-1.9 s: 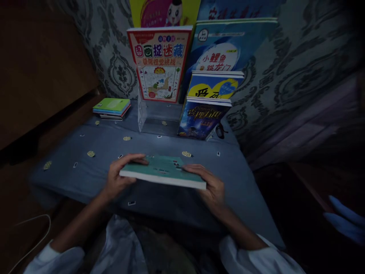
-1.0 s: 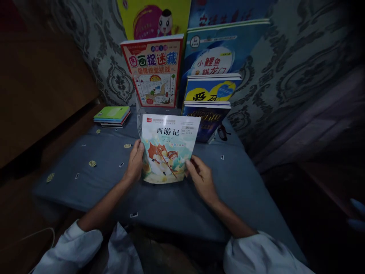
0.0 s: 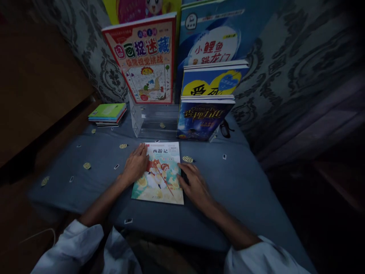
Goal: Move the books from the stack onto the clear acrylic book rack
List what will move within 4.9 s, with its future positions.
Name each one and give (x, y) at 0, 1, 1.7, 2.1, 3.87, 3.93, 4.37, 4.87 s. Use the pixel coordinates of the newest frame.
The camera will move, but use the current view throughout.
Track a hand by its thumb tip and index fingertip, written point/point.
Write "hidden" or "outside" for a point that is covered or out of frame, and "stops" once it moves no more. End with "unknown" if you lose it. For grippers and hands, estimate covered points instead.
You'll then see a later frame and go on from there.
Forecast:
white and teal Journey to the West book: (160, 171) (160, 171) (160, 171) (160, 171) (154, 172) (153, 172) (150, 177) (131, 175)
left hand: (147, 155)/(149, 147) (177, 161)/(183, 152) (175, 211)/(190, 203) (147, 154)/(152, 146) (144, 150)/(144, 140) (143, 149)/(142, 141) (140, 152)/(145, 153) (119, 154)/(133, 140)
right hand: (178, 174)/(174, 164) (184, 170)/(179, 165) (186, 163)/(181, 158) (148, 168)/(147, 155) (163, 175)/(172, 159) (163, 175)/(172, 159) (159, 177)/(169, 161) (151, 162)/(168, 139)

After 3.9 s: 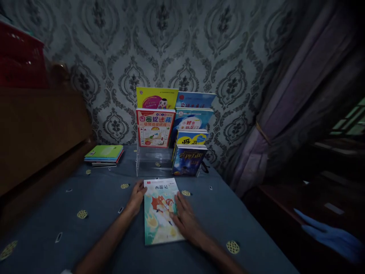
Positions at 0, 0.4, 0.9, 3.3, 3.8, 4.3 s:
white and teal Journey to the West book: (163, 209) (163, 212) (165, 203) (166, 219) (161, 210) (159, 128)
left hand: (147, 187)/(144, 179) (150, 189)/(151, 190) (152, 186)/(152, 176) (150, 231)/(132, 198) (149, 217)/(133, 194) (149, 133)/(137, 119)
right hand: (170, 213)/(173, 196) (169, 214)/(171, 197) (171, 193)/(175, 174) unknown

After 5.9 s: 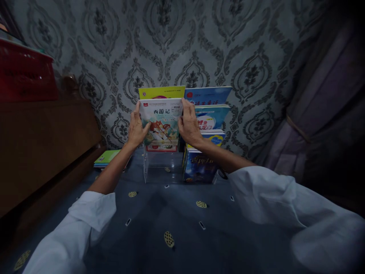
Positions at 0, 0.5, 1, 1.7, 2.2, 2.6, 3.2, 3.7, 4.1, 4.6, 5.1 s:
white and teal Journey to the West book: (161, 124) (162, 125) (162, 125) (163, 131) stops
left hand: (152, 122)/(139, 103) (145, 115)/(143, 99) (144, 115)/(144, 100) (144, 121)/(145, 112) (146, 125)/(144, 120) (147, 129)/(145, 125) (147, 129)/(145, 126) (147, 128)/(147, 127) (148, 119)/(146, 119) (146, 108)/(144, 111) (141, 104)/(142, 111)
right hand: (178, 117)/(178, 98) (180, 113)/(177, 102) (182, 110)/(176, 103) (180, 118)/(172, 113) (181, 128)/(174, 123) (172, 144)/(176, 134) (170, 150)/(176, 139) (169, 151)/(175, 139) (171, 151)/(175, 139) (171, 152)/(176, 139) (172, 155)/(175, 142)

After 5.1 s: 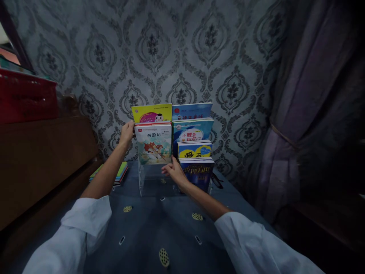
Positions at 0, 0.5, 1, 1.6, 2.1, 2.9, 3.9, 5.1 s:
left hand: (134, 120)/(136, 126) (140, 138)/(141, 133) (134, 127)/(137, 125) (136, 126)/(136, 125) (137, 127)/(138, 126) (135, 125)/(135, 126) (119, 138)/(121, 133) (112, 182)/(114, 181)
right hand: (165, 167)/(168, 153) (165, 188)/(166, 174) (169, 200)/(171, 183) stops

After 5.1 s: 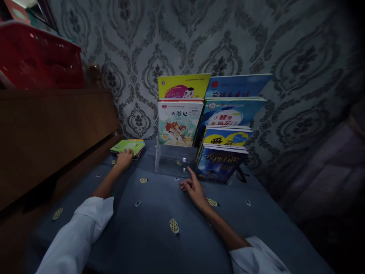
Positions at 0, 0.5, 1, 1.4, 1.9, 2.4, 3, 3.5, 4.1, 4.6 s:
small lime green book: (128, 146) (129, 164) (137, 192) (171, 214) stops
left hand: (132, 156)/(133, 154) (121, 181)/(129, 176) (131, 218)/(141, 212) (144, 239)/(158, 239) (148, 216)/(160, 204) (163, 193)/(167, 185) (163, 193)/(168, 185) (169, 201)/(173, 188) (183, 233)/(190, 215) (181, 253)/(198, 246)
right hand: (184, 182)/(187, 166) (183, 183)/(185, 167) (177, 190)/(172, 181) (178, 199)/(172, 192) (178, 201)/(173, 191) (172, 200)/(167, 190) (177, 197)/(177, 185) (179, 198)/(177, 187) (180, 193)/(178, 184) (178, 200)/(177, 187)

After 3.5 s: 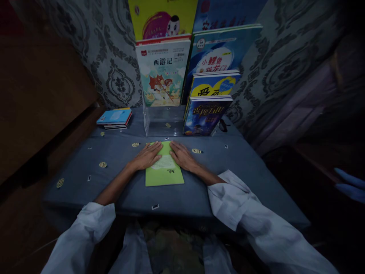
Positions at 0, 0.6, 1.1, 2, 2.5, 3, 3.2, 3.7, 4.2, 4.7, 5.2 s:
small lime green book: (163, 163) (163, 163) (163, 163) (163, 163) (163, 163) (163, 163) (163, 171) (165, 187) (165, 191) (168, 149) (169, 160)
left hand: (162, 156)/(164, 146) (174, 175)/(180, 163) (174, 187)/(186, 180) (156, 166)/(158, 149) (157, 159)/(156, 145) (157, 162)/(156, 147) (158, 168)/(157, 151) (158, 183)/(159, 162) (149, 176)/(161, 172) (151, 160)/(155, 153) (155, 163)/(155, 155)
right hand: (170, 152)/(168, 145) (171, 149)/(169, 142) (170, 154)/(168, 145) (174, 177)/(168, 165) (164, 152)/(162, 143) (173, 168)/(168, 156) (175, 186)/(170, 166) (187, 211)/(173, 194) (184, 203)/(175, 193) (181, 158)/(182, 164) (181, 158)/(184, 163)

